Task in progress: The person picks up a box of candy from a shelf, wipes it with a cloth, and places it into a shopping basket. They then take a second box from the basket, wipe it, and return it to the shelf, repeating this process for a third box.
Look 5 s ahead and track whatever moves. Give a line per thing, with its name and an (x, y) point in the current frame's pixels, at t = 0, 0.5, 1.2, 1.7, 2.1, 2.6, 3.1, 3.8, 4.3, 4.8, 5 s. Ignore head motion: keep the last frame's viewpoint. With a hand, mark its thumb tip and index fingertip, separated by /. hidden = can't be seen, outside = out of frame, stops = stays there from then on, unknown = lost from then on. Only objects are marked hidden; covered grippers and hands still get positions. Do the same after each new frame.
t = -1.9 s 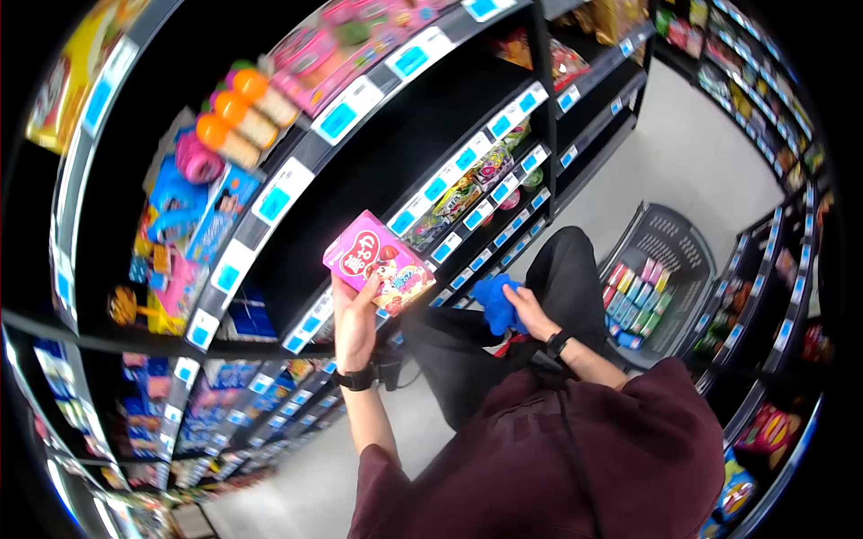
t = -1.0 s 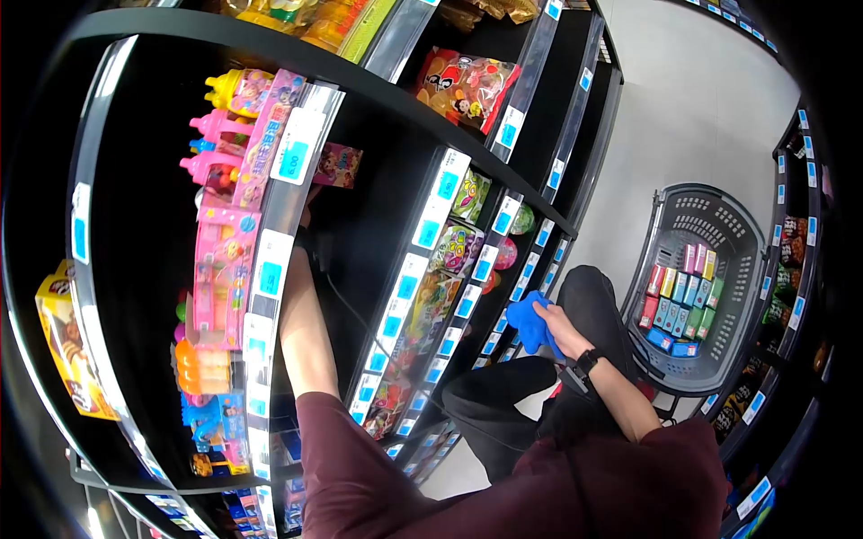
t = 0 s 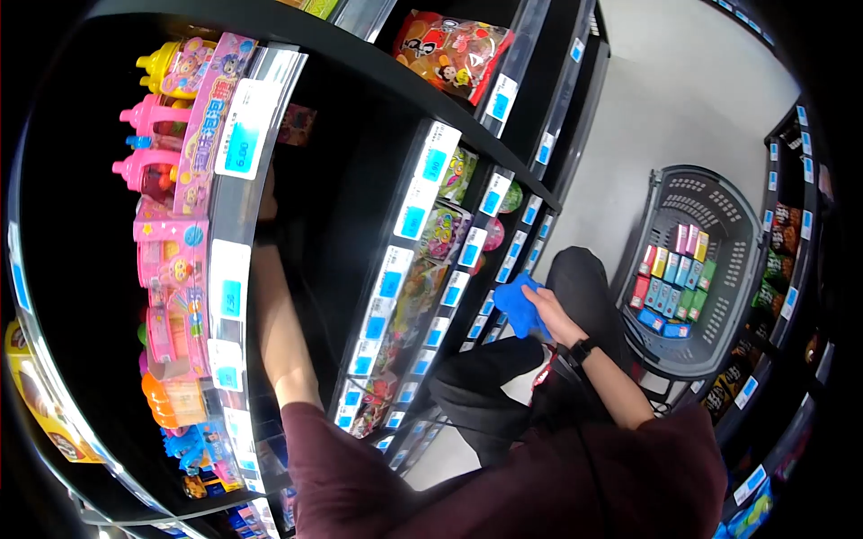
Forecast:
pink candy box: (681, 239) (681, 239) (681, 239) (681, 239) (678, 235) (681, 239) (684, 238) (415, 394) (421, 369) (408, 382) (421, 363)
blue cloth: (519, 306) (515, 326) (501, 380) (490, 383) (508, 393) (510, 379) (483, 391) (395, 457) (418, 443) (431, 430) (424, 424)
left hand: (271, 150)/(252, 139) (458, 413)/(458, 387) (459, 386)/(479, 368) (454, 409)/(464, 393) (458, 419)/(473, 402) (468, 409)/(484, 394) (464, 439)/(465, 430) (459, 489)/(437, 472) (473, 473)/(443, 454) (494, 451)/(460, 432) (473, 446)/(428, 430)
right hand: (525, 285)/(515, 297) (525, 313)/(504, 314) (513, 361)/(491, 363) (684, 252)/(685, 244) (671, 240)/(684, 242) (672, 245)/(688, 247) (704, 238)/(713, 230) (456, 427)/(423, 418) (453, 412)/(434, 390) (424, 404)/(408, 392) (442, 388)/(428, 371)

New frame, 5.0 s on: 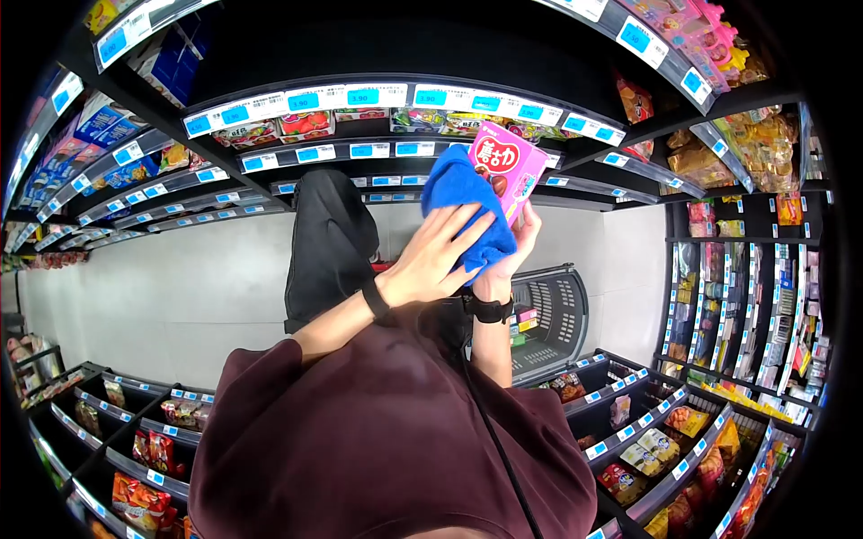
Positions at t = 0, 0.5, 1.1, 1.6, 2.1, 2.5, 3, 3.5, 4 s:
pink candy box: (506, 170) (494, 177) (502, 176) (508, 194) (547, 194) (503, 223) (517, 188) (517, 198) (476, 210)
blue cloth: (467, 206) (441, 212) (444, 195) (410, 207) (447, 204) (460, 199) (447, 225) (422, 217) (426, 259)
left hand: (477, 265)/(486, 215) (455, 250)/(465, 200) (455, 218)/(449, 167) (472, 223)/(474, 176) (510, 269)/(534, 225) (491, 219)/(511, 176) (492, 263)/(518, 222) (466, 266)/(490, 229) (430, 244)/(447, 230)
right hand: (532, 206)/(503, 179) (498, 201)/(513, 170) (471, 202)/(510, 172) (525, 222)/(503, 181) (532, 239)/(515, 196) (516, 224)/(493, 192) (502, 222)/(507, 199) (522, 208)/(516, 201) (506, 220)/(513, 194)

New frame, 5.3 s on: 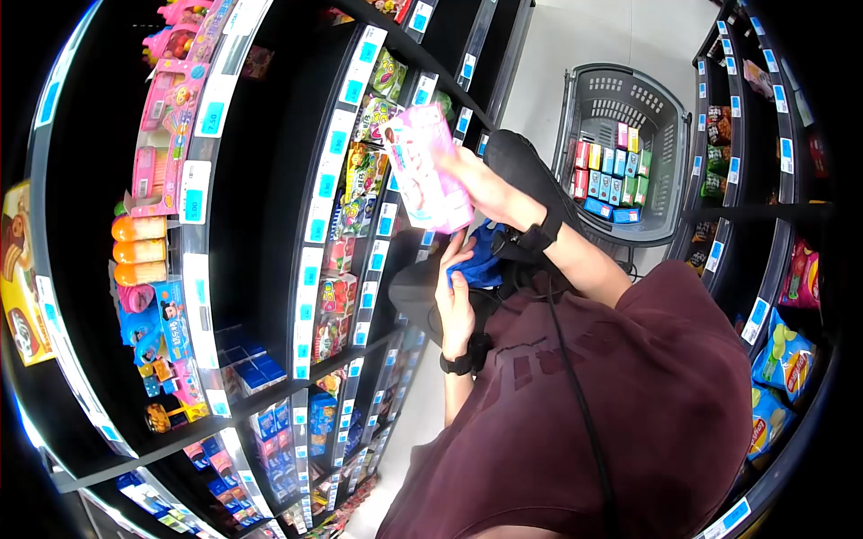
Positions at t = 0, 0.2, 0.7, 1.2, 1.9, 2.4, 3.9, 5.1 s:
pink candy box: (427, 170) (415, 156) (304, 131) (282, 66) hidden hidden hidden hidden
pink candy box: (623, 136) (623, 136) (623, 136) (623, 136) (623, 136) hidden (618, 133) (498, 142)
blue cloth: (479, 259) (468, 269) (457, 287) (452, 275) (431, 268) (429, 259) (466, 259) (371, 294)
left hand: (459, 269)/(473, 251) (443, 282)/(457, 262) (420, 313)/(429, 295) (415, 300)/(427, 286) (393, 297)/(406, 289) (402, 292)/(396, 283) (414, 289)/(413, 284) (313, 384)/(324, 319)
right hand: (428, 152)/(401, 148) (433, 113)/(390, 131) (297, 143)/(307, 94) (252, 74)/(274, 27) (236, 75)/(248, 47) (242, 86)/(244, 62) (615, 142)/(629, 136) (511, 83)/(496, 92)

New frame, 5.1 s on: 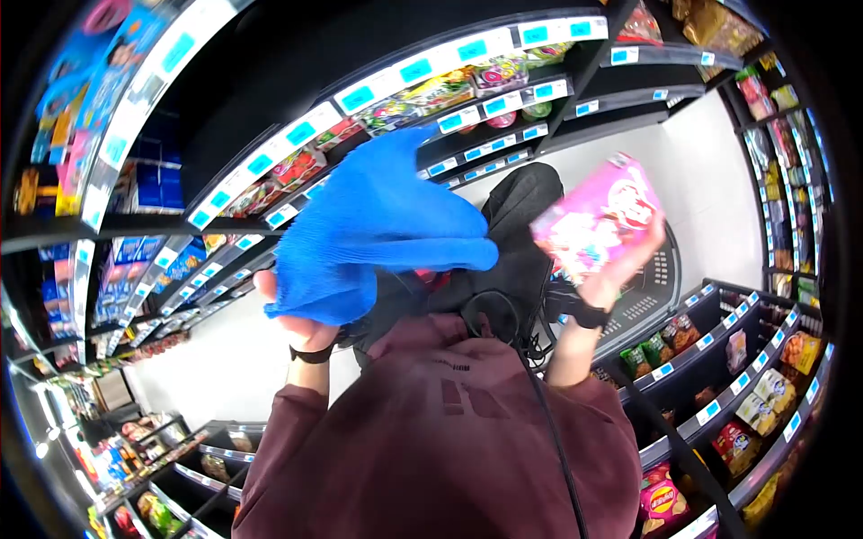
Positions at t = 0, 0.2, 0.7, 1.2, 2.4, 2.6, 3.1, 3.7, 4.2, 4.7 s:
pink candy box: (597, 221) (483, 191) (451, 243) (427, 282) (422, 243) (355, 150) (336, 139) (391, 211) (377, 130) (392, 228)
blue cloth: (371, 232) (367, 267) (333, 238) (371, 215) (278, 255) (284, 260) (263, 265) (231, 275) (283, 272) (269, 268)
left hand: (222, 279)/(294, 214) (342, 373)/(368, 318) (432, 318)/(463, 287) (392, 244)/(352, 167) (296, 273)/(252, 212) (309, 286)/(259, 243) (277, 276)/(225, 235) (243, 274)/(194, 233) (304, 278)/(254, 241) (277, 257)/(228, 207)
right hand: (662, 212)/(637, 192) (530, 173)/(492, 147) (433, 208)/(407, 183) (438, 220)/(411, 195) (384, 195)/(382, 174) (359, 192)/(360, 165) (338, 204)/(352, 165) (359, 237)/(374, 165) (415, 187)/(389, 167) (379, 197)/(364, 177)

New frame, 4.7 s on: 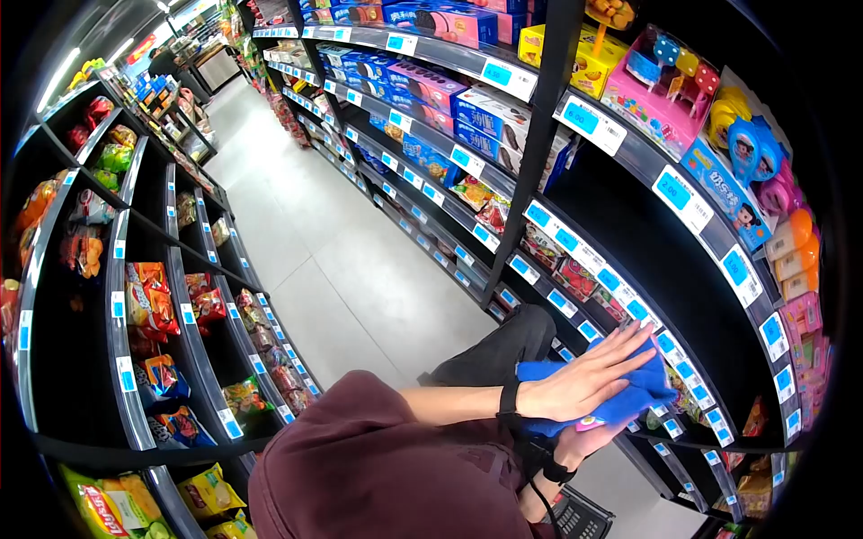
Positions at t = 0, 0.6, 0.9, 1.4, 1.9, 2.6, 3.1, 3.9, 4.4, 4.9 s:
pink candy box: (603, 415) (633, 383) (611, 408) (626, 401) (642, 393) (629, 375) (641, 421) (745, 409) (760, 365) hidden
blue cloth: (614, 388) (616, 389) (613, 388) (626, 401) (600, 434) (577, 413) (571, 446) (569, 426) (572, 413) (572, 404)
left hand: (623, 393)/(656, 354) (624, 383)/(650, 354) (612, 380)/(632, 346) (628, 402)/(659, 373) (585, 414)/(609, 395) (582, 397)/(590, 384) (576, 433)/(590, 414) (573, 397)/(585, 390) (577, 387)/(582, 380) (576, 376)/(580, 375)
right hand: (635, 412)/(629, 381) (626, 403)/(615, 379) (620, 404)/(611, 384) (609, 403)/(617, 387) (643, 398)/(652, 393) (609, 386)/(643, 388) (610, 432)/(649, 427) (723, 414)/(745, 426) (752, 357)/(776, 371) (767, 329)/(777, 337)

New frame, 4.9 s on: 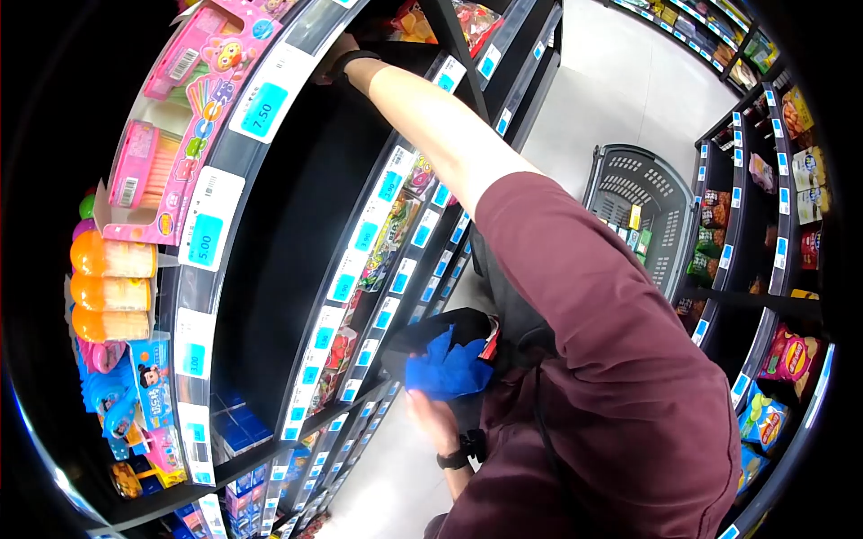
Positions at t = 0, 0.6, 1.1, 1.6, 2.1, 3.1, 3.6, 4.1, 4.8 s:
pink candy box: hidden hidden hidden hidden (296, 46) (366, 48) (387, 35) (387, 39) (399, 39)
blue cloth: (446, 367) (447, 354) (442, 354) (439, 352) (446, 359) (460, 376) stops
left hand: (409, 388)/(413, 365) (411, 376)/(417, 366) (406, 377)/(412, 362) (401, 374)/(410, 359) (408, 376)/(413, 366) (427, 399)/(426, 375) (426, 412)/(430, 394) (432, 411)/(424, 395) (440, 407)/(420, 395)
right hand: (308, 58)/(313, 35) (294, 52)/(294, 33) (302, 55)/(301, 35) (305, 52)/(304, 34) (303, 53)/(300, 37) (326, 35)/(321, 13) (333, 30)/(328, 9) outside (352, 153)/(327, 107)

